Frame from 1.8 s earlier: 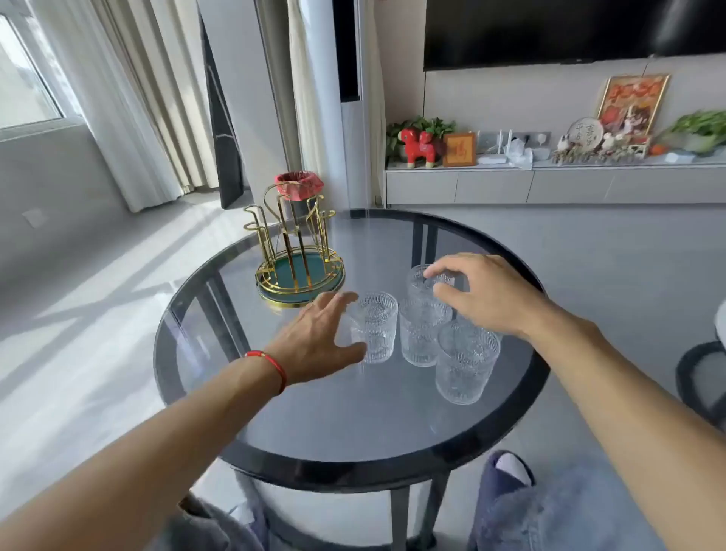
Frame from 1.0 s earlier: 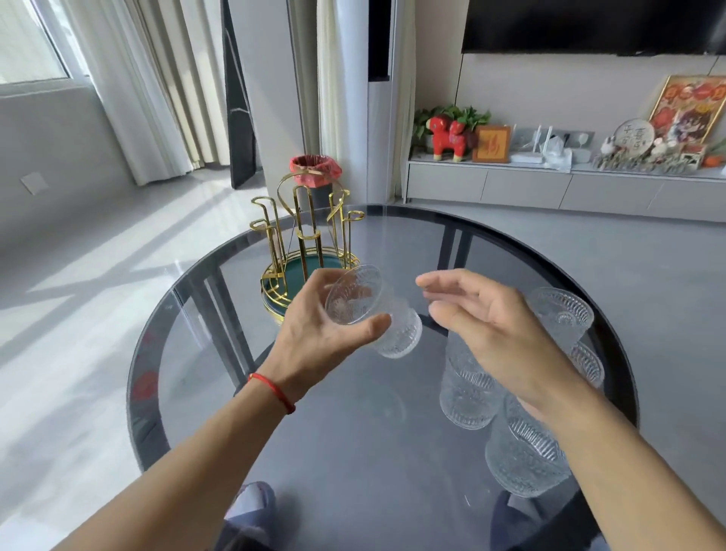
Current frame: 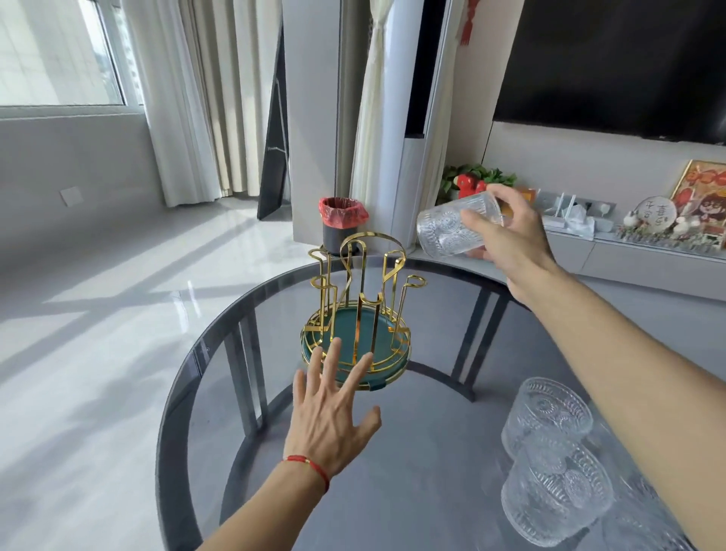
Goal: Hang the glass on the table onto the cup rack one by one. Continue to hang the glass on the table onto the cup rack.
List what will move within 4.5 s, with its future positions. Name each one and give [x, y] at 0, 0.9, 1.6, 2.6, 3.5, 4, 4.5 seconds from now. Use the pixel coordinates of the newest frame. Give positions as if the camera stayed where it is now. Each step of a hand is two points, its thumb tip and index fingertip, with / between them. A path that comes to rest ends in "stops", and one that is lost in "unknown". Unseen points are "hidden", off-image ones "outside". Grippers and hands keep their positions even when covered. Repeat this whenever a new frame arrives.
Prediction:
clear patterned glass: [459, 225] [354, 267] stops
clear patterned glass: [554, 489] [554, 489] [554, 489] [548, 495] [405, 374] [485, 281] [427, 238]
left hand: [381, 406]/[368, 351] [380, 404]/[371, 355] [380, 404]/[368, 353] [566, 529]/[524, 433] [415, 395]/[376, 349] [399, 407]/[380, 371] [401, 418]/[380, 373]
right hand: [464, 211]/[486, 185] [350, 259]/[342, 239] [422, 243]/[412, 241] [654, 466]/[628, 460] [439, 373]/[413, 372] [497, 254]/[527, 251] [427, 224]/[452, 199]

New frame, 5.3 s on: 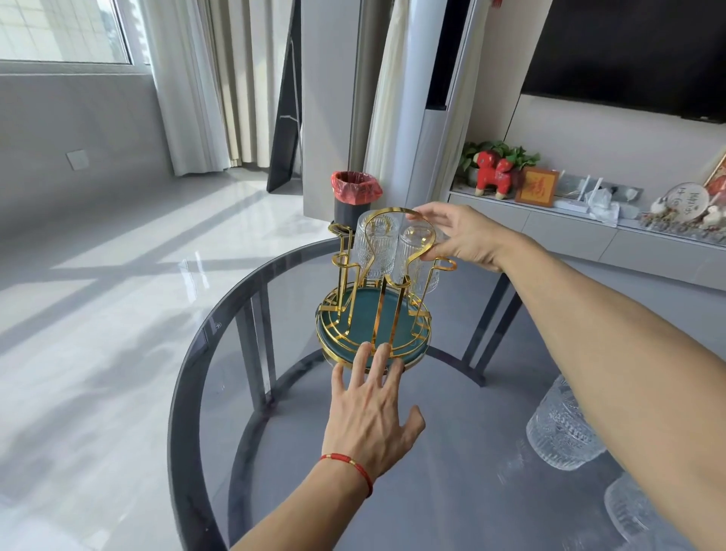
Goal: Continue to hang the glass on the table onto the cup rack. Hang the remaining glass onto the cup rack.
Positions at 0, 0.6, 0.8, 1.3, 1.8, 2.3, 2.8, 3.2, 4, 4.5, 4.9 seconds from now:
clear patterned glass: outside outside outside outside [490, 426] [487, 324] [348, 191] [340, 218] [337, 254] stops
clear patterned glass: [635, 508] [635, 508] [635, 508] [635, 508] [635, 508] [635, 508] [635, 508] [635, 508] [635, 508] [635, 508] [671, 504]
left hand: [421, 405]/[397, 361] [419, 404]/[397, 364] [429, 419]/[412, 369] outside/[669, 500] [520, 480]/[484, 386] [401, 379]/[390, 342] [388, 401]/[383, 349] [386, 400]/[383, 349] [385, 399]/[381, 349] [485, 449]/[490, 394] [561, 531]/[580, 493]
right hand: [424, 266]/[411, 223] [488, 280]/[474, 262] [543, 335]/[516, 319] outside [547, 468]/[547, 411] [519, 312]/[530, 289] [339, 159]/[365, 133] [320, 197]/[344, 170] [354, 240]/[340, 237] [567, 464]/[548, 423] [659, 509]/[706, 488]

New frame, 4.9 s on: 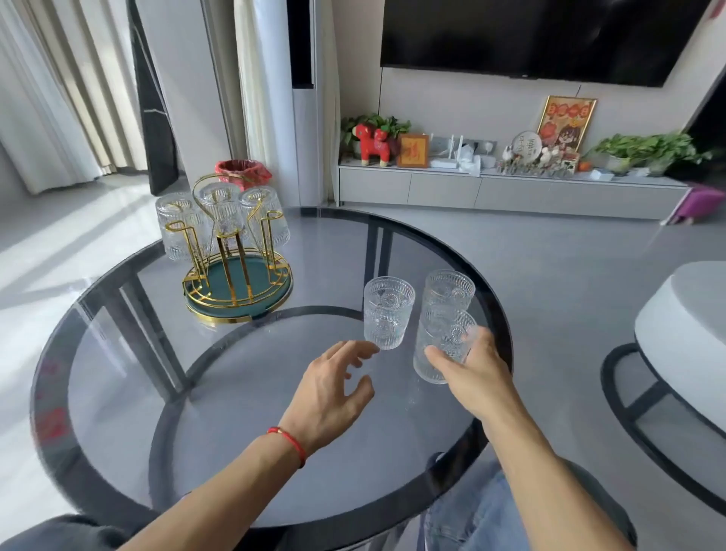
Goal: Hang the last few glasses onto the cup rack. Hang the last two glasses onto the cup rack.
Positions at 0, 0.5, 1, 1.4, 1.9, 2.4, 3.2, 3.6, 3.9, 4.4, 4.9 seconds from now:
clear patterned glass: [442, 344] [388, 356] [294, 305] [301, 220] [271, 218] [275, 238] stops
clear patterned glass: [388, 311] [388, 311] [388, 311] [388, 311] [388, 311] [388, 311] [388, 311] [379, 315] [329, 306] [249, 240] [180, 205]
left hand: [364, 378]/[376, 351] [383, 363]/[369, 318] [281, 296]/[281, 280] [267, 337]/[254, 292] [262, 348]/[258, 324] [256, 347]/[257, 326] [376, 348]/[355, 289] [399, 312]/[366, 273] [325, 301]/[303, 273] [260, 344]/[263, 319] [265, 340]/[262, 308]
right hand: [427, 347]/[466, 329] [368, 374]/[402, 328] [323, 295]/[309, 296] [306, 205]/[323, 178] [259, 204]/[276, 184] [254, 228]/[283, 195] [414, 275]/[402, 254] [418, 275]/[409, 267] [355, 294]/[340, 306] [247, 231]/[267, 193] [159, 193]/[183, 155]

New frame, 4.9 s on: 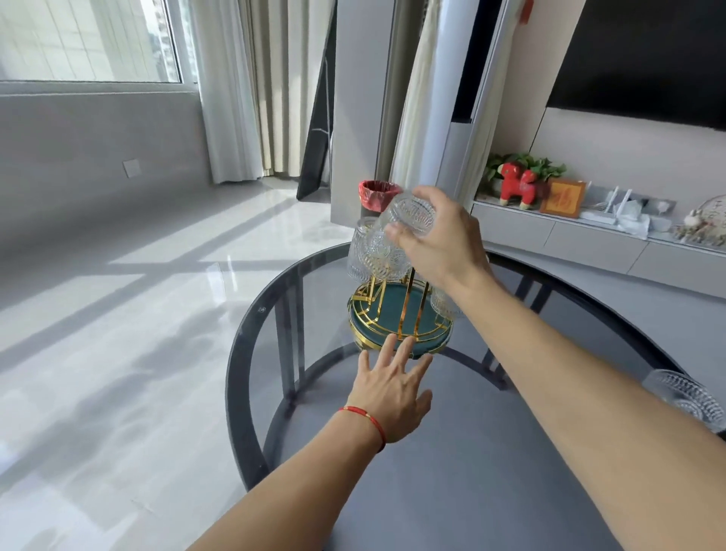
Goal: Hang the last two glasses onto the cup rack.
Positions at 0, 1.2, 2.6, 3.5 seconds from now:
clear patterned glass: [396, 235] [376, 277] stops
clear patterned glass: [683, 403] [683, 403] [500, 356] [424, 283]
left hand: [429, 388]/[426, 349] [457, 393]/[459, 349] [472, 350]/[460, 326] [427, 395]/[427, 355]
right hand: [388, 223]/[413, 188] [586, 405]/[597, 362] [525, 345]/[519, 331] [409, 268]/[425, 237]

